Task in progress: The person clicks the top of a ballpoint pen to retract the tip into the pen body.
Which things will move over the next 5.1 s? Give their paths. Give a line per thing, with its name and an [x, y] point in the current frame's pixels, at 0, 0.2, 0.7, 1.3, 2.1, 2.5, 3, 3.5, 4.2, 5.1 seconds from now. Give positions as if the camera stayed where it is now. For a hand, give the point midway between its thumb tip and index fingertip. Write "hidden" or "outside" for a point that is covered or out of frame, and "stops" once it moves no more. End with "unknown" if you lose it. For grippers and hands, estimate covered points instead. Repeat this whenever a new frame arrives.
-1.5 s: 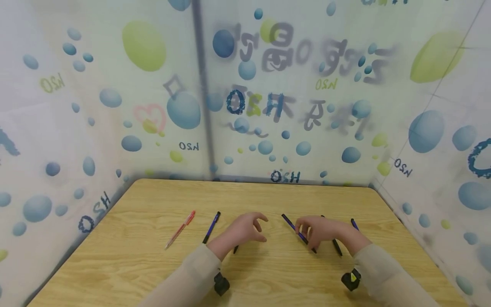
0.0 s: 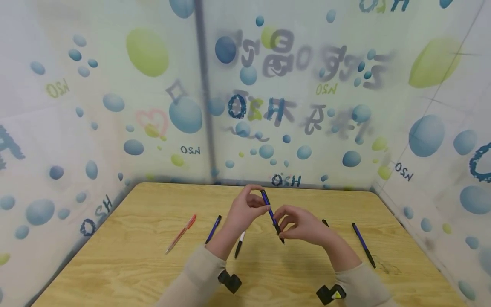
blue ballpoint pen with black grip: [272, 217] [270, 214] [268, 209] [266, 210] [266, 212] [266, 213] [271, 211] [283, 218] [292, 230] [290, 236]
left hand: [263, 197] [262, 193] [263, 188] [263, 189] [263, 191] [263, 192] [265, 194] [257, 213] [246, 232] [244, 237]
right hand: [272, 228] [269, 226] [265, 224] [263, 224] [262, 226] [261, 227] [267, 229] [278, 229] [287, 235] [283, 243]

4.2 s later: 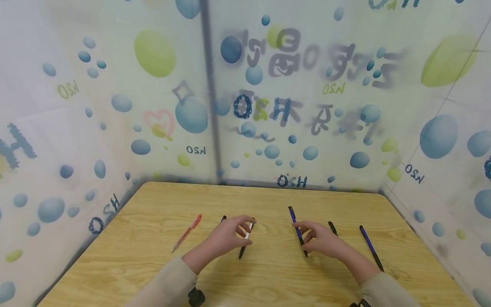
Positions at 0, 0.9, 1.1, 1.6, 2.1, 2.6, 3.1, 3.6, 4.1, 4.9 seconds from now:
blue ballpoint pen with black grip: [298, 231] [295, 237] [294, 239] stops
black ballpoint pen: [336, 235] [336, 235] [336, 235] [336, 235] [336, 235] [336, 235] [336, 242] [334, 242] [323, 241] [298, 225]
left hand: [250, 232] [248, 238] [251, 237] [265, 237] [280, 239] [290, 244] [291, 245] [297, 245] [301, 237] [289, 211]
right hand: [292, 237] [289, 244] [288, 245] [298, 240] [317, 239] [331, 246] [335, 254] [336, 255] [328, 253] [305, 237]

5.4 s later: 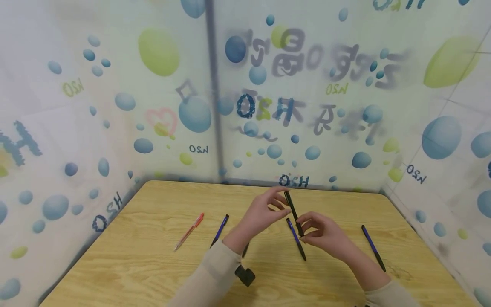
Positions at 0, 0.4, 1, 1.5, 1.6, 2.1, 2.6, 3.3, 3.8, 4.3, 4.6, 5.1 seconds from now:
black ballpoint pen: [295, 215] [290, 212] [288, 210] [287, 212] [287, 212] [287, 215] [287, 213] [304, 209] [320, 214] [326, 223] [328, 231] [328, 236]
left hand: [287, 200] [287, 196] [286, 195] [286, 196] [286, 197] [285, 199] [285, 198] [283, 206] [268, 218] [252, 226] [245, 228] [238, 232]
right hand: [294, 230] [289, 227] [284, 228] [283, 231] [283, 231] [283, 234] [282, 234] [297, 226] [316, 225] [323, 234] [324, 238] [323, 245]

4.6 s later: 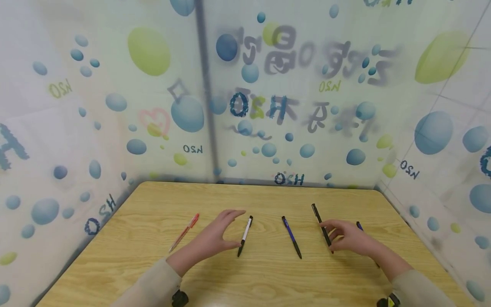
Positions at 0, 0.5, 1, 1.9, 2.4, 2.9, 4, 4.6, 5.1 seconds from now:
blue ballpoint pen with black grip: [364, 235] [364, 235] [364, 235] [364, 235] [364, 235] [369, 241] [340, 238] [330, 244] [314, 241]
left hand: [239, 228] [233, 232] [234, 233] [266, 234] [281, 241] [289, 246] [302, 239] [298, 222] [293, 211]
right hand: [319, 236] [318, 243] [318, 245] [345, 243] [360, 249] [361, 253] [333, 246] [316, 245] [305, 241]

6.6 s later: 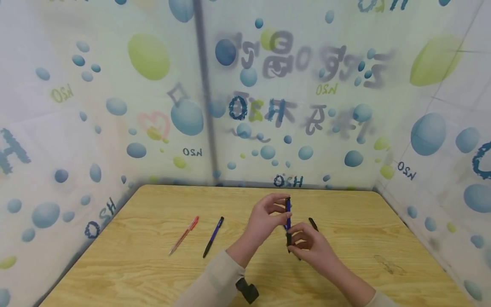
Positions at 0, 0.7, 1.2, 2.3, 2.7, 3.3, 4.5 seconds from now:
blue ballpoint pen with black grip: [288, 224] [286, 226] [286, 228] [293, 223] [306, 222] [329, 223] [354, 238]
left hand: [286, 205] [284, 207] [284, 207] [278, 212] [255, 215] [224, 217] [189, 224]
right hand: [284, 240] [282, 242] [282, 243] [289, 241] [305, 239] [328, 237] [353, 249]

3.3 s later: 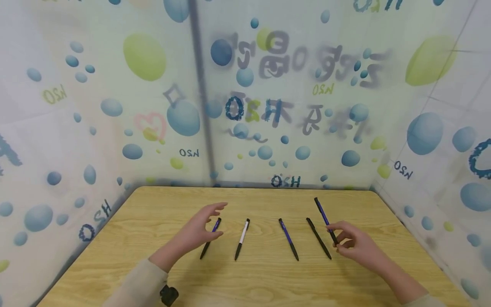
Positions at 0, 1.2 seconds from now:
blue ballpoint pen with black grip: [326, 223] [352, 237]
left hand: [221, 218] [185, 226]
right hand: [326, 237] [351, 248]

